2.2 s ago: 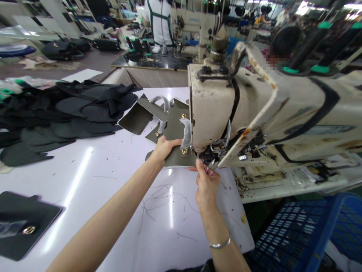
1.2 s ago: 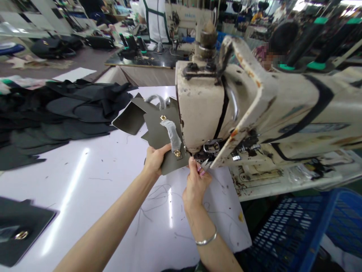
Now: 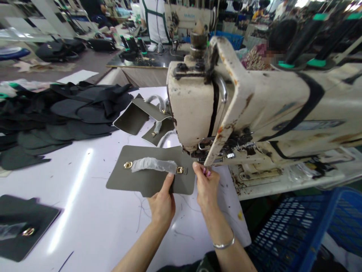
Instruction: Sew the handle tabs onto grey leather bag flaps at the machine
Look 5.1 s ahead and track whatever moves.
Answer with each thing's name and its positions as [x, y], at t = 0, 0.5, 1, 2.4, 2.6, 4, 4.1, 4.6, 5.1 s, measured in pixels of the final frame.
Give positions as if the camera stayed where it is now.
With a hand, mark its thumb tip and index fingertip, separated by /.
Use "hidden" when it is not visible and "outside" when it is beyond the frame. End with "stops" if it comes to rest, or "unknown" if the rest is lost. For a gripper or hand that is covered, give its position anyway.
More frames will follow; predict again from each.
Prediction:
grey leather bag flap with wrapped handle: [152, 172] [158, 182] [168, 175] [157, 183] [157, 183] [175, 176] stops
grey leather bag flap with wrapped handle: [169, 141] [169, 141] [169, 141] [162, 149] [161, 132] [160, 93] stops
pink thread snips: [206, 172] [211, 175] [211, 171] hidden [176, 170] [215, 172] [215, 172] [217, 171] [217, 180]
left hand: [173, 171]/[160, 165] [179, 179]/[167, 174] [202, 209]/[200, 214] [165, 147]/[168, 147] [153, 130]/[156, 132] [191, 180]/[193, 195] [192, 179]/[193, 195] [192, 179]/[192, 196] [191, 180]/[191, 199]

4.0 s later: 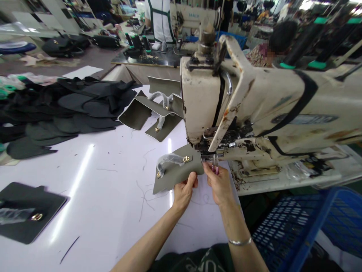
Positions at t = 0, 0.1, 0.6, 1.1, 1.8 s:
left hand: [193, 173]/[193, 187] [193, 172]/[194, 188] [193, 172]/[193, 188] [193, 172]/[192, 191] [185, 166]/[184, 149]
right hand: [203, 163]/[203, 172] [203, 164]/[202, 172] [200, 166]/[200, 168] [201, 172]/[198, 174] [201, 170]/[199, 176]

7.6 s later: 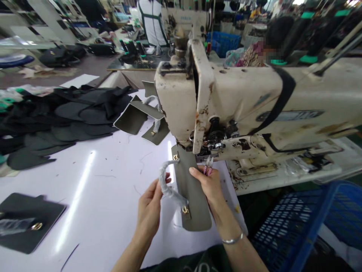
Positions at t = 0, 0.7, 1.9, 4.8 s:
grey leather bag flap with wrapped handle: [190, 189] [191, 189] [190, 174] [174, 162]
left hand: [163, 184]/[168, 179] [189, 180]/[190, 175] [189, 154]/[191, 153] unknown

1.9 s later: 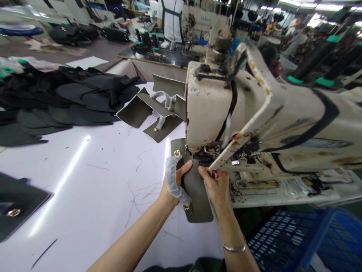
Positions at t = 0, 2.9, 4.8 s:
grey leather bag flap with wrapped handle: [191, 181] [176, 165] [175, 162]
pink thread snips: [214, 174] hidden [206, 170]
right hand: [200, 167]/[205, 182] [196, 161]/[190, 171] [195, 160]/[189, 168]

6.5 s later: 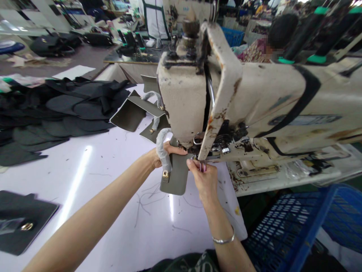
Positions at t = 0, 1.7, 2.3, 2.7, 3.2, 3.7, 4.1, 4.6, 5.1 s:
grey leather bag flap with wrapped handle: [177, 162] [182, 160] [181, 162] [182, 164] [186, 168] [184, 166] [183, 164] [184, 161] [184, 157]
pink thread snips: [202, 166] [205, 164] [201, 170] [212, 165] [217, 160] [217, 160] [216, 160] [214, 161] [210, 163]
left hand: [188, 153]/[190, 149] [189, 152]/[188, 146] [187, 153]/[187, 151] [191, 158]/[187, 153] [194, 159]/[184, 154] [194, 157]/[185, 154] [195, 157]/[190, 154] [194, 155]/[189, 154] [192, 151]/[189, 146]
right hand: [189, 160]/[186, 165] [191, 158]/[191, 167] [192, 166]/[192, 176] [201, 163]/[209, 175] [206, 159]/[221, 168] [205, 158]/[217, 169] [204, 159]/[218, 169] [202, 159]/[215, 170] [198, 161]/[208, 173]

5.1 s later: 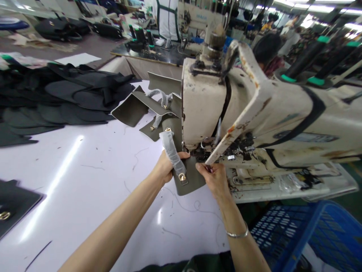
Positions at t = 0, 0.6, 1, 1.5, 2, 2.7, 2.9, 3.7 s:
grey leather bag flap with wrapped handle: [183, 159] [181, 152] [179, 148] [176, 140] [174, 139] [164, 137] [160, 144] [166, 174]
pink thread snips: [209, 168] [207, 174] [206, 172] [203, 171] [198, 171] [198, 168] [199, 170] [207, 169]
left hand: [192, 154]/[190, 148] [188, 150]/[189, 144] [188, 144]/[188, 140] [185, 134]/[182, 132] [184, 134]/[184, 130] [175, 136]/[174, 134] [171, 143]/[168, 140] [167, 188]/[164, 196]
right hand: [198, 165]/[205, 178] [195, 171]/[204, 184] [194, 166]/[193, 177] [191, 163]/[186, 169] [189, 161]/[181, 170] [189, 157]/[184, 168] [191, 158]/[187, 173] [195, 164]/[202, 180]

